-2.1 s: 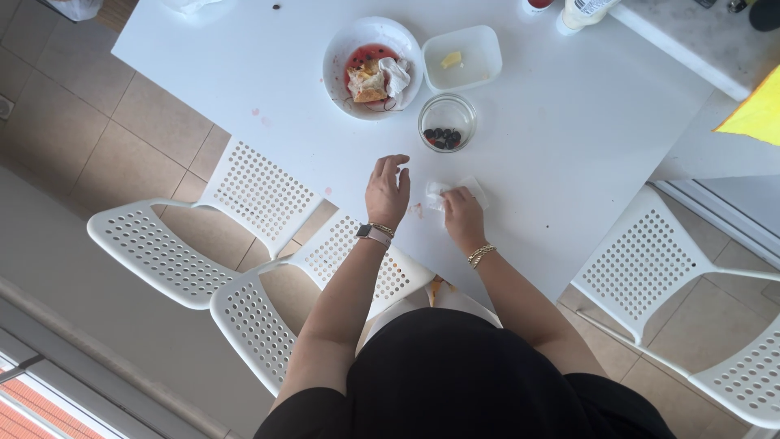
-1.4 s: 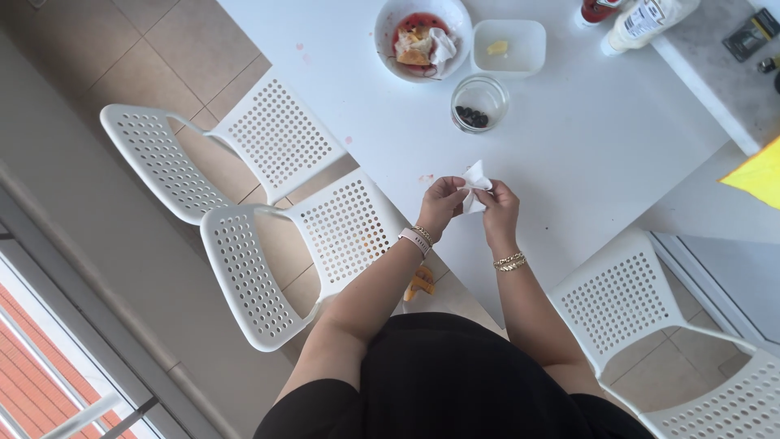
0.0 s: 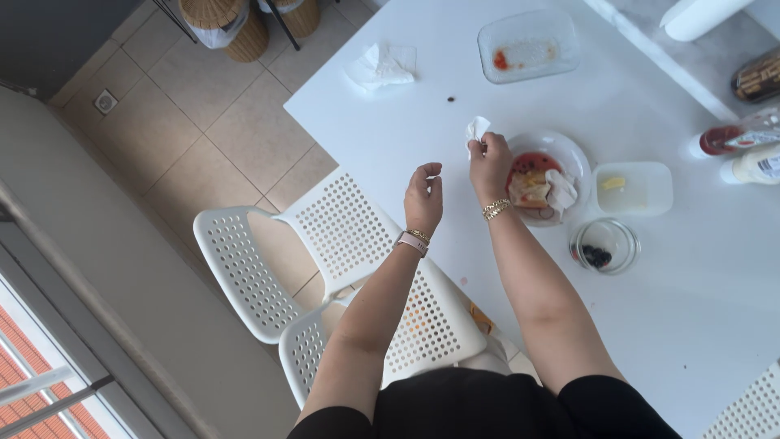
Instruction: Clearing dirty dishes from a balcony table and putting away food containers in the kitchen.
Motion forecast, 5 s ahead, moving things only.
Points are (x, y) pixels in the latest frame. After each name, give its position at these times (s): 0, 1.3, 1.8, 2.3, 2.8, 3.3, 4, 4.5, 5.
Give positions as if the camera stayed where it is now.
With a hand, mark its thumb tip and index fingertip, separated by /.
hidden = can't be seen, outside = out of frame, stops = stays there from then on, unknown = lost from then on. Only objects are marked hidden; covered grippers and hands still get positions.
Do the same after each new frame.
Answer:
white paper napkin: (477, 130) (448, 115) (548, 138) (551, 145) hidden hidden hidden hidden hidden
crumpled white tissue: (380, 68) (433, 107) (524, 144) (533, 151) hidden hidden hidden hidden hidden
white bowl with food scraps: (545, 179) (545, 179) (545, 179) (545, 179) (545, 179) (526, 171) (524, 173) (579, 279) outside
rectangular clear glass dish: (528, 46) (528, 46) (528, 46) (528, 46) (528, 46) (527, 46) (562, 62) (678, 247) outside
left hand: (437, 179)/(439, 169) (428, 119)/(425, 120) (528, 166)/(532, 154) (497, 188)/(493, 180) (490, 182)/(477, 178) (491, 186)/(491, 178) (483, 195)/(482, 183) (533, 292)/(532, 277) outside/(645, 433)
right hand: (471, 140)/(480, 143) (453, 123)/(454, 124) (546, 150)/(552, 146) (548, 167)/(542, 158) (588, 121)/(577, 119) (571, 60)/(574, 59) (605, 87)/(611, 71) (732, 277)/(734, 257) outside

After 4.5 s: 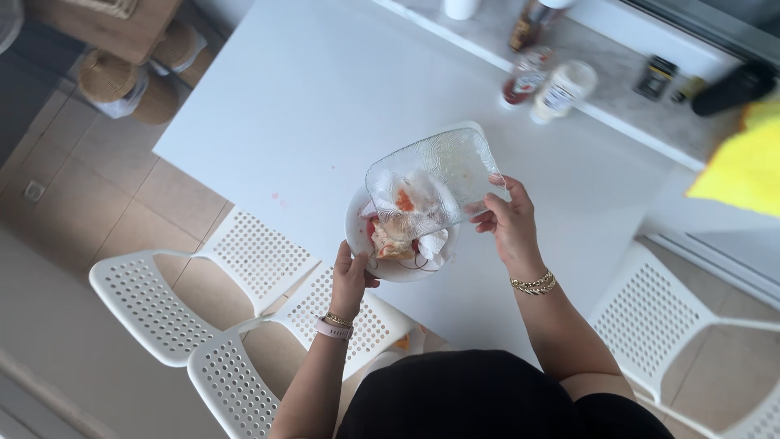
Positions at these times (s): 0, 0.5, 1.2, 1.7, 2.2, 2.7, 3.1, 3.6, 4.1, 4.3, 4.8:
white bowl with food scraps: (400, 232) (513, 374) outside outside outside outside outside outside outside outside outside
rectangular clear glass dish: (434, 180) (607, 394) outside outside outside outside outside outside outside outside outside
left hand: (363, 252)/(365, 241) (469, 360)/(477, 347) outside outside outside outside outside outside outside outside outside
right hand: (490, 194)/(493, 179) outside/(659, 421) outside outside outside outside outside outside outside outside outside

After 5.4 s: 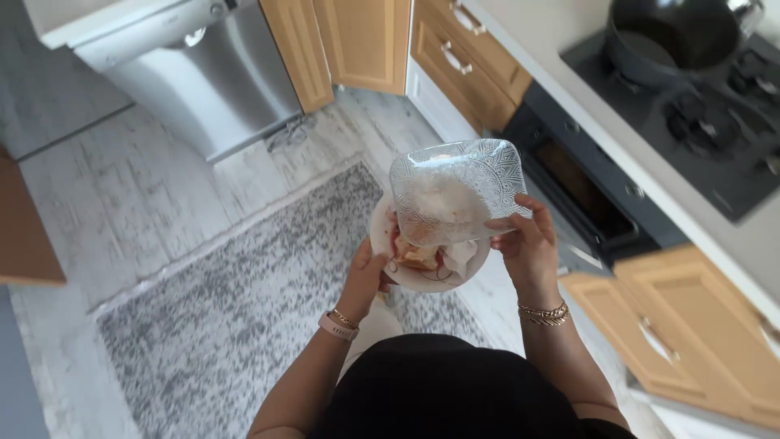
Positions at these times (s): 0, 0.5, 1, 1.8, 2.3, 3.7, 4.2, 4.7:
white bowl with food scraps: (429, 238) (420, 26) outside outside outside stops
rectangular clear glass dish: (458, 191) outside outside outside outside outside outside outside
left hand: (385, 253)/(391, 243) (381, 45)/(386, 42) outside outside outside outside outside outside
right hand: (519, 218)/(518, 199) (487, 23)/(492, 11) outside outside outside outside outside outside

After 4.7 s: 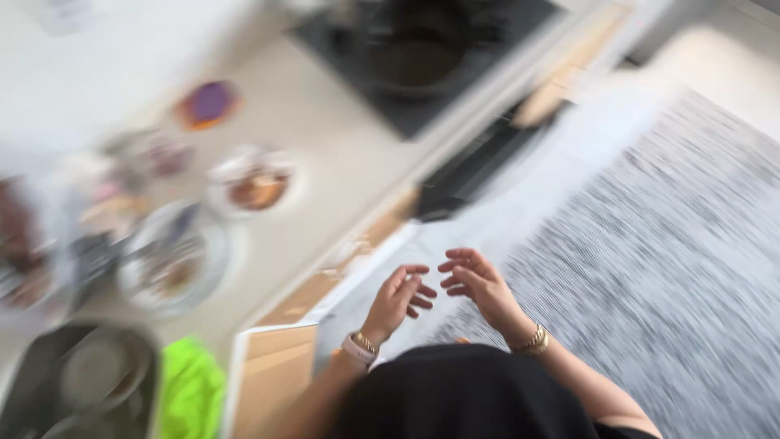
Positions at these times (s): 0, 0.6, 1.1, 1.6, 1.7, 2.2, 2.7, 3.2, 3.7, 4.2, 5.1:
left hand: (415, 274)/(427, 270) (713, 233)/(713, 243) outside outside outside outside outside outside outside outside unknown
right hand: (457, 266)/(448, 254) outside/(769, 267) outside outside outside outside outside outside outside outside unknown

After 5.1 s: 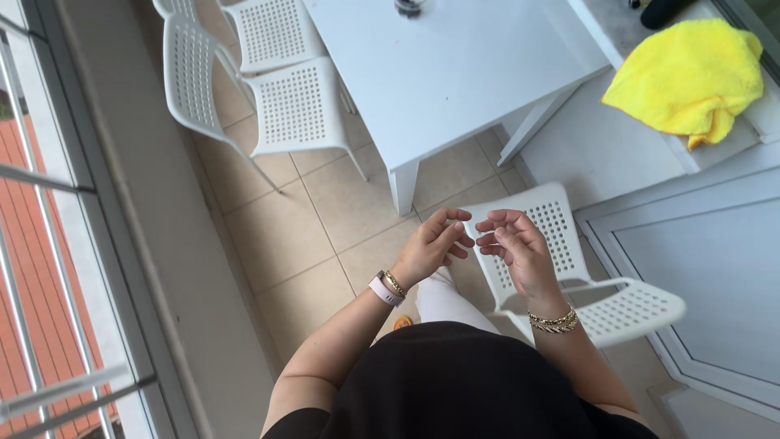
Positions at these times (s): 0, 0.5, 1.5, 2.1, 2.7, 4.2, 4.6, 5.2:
left hand: (458, 224)/(467, 218) outside outside outside outside outside outside outside
right hand: (501, 230)/(491, 218) outside outside outside outside outside outside outside

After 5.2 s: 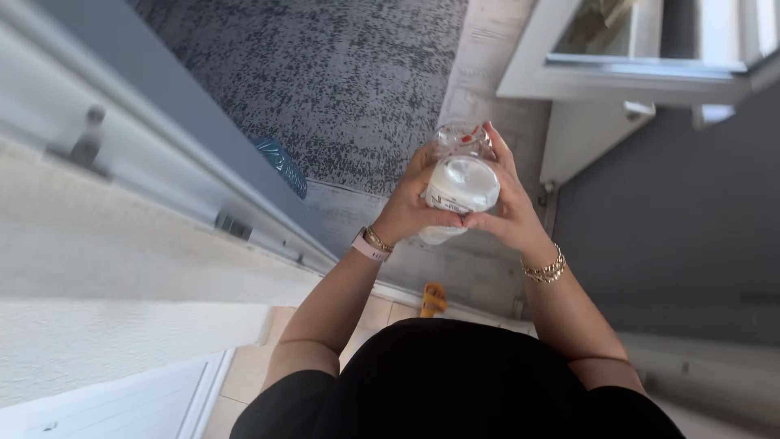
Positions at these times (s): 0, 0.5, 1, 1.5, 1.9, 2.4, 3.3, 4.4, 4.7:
white mayonnaise squeeze bottle: (458, 193) (449, 40) outside outside outside outside outside outside outside
ketchup squeeze bottle: (462, 141) outside outside outside outside outside outside outside outside
left hand: (462, 225)/(464, 168) (456, 70)/(449, 19) outside outside outside outside outside outside outside
right hand: (466, 222)/(465, 166) (456, 48)/(452, 4) outside outside outside outside outside outside outside

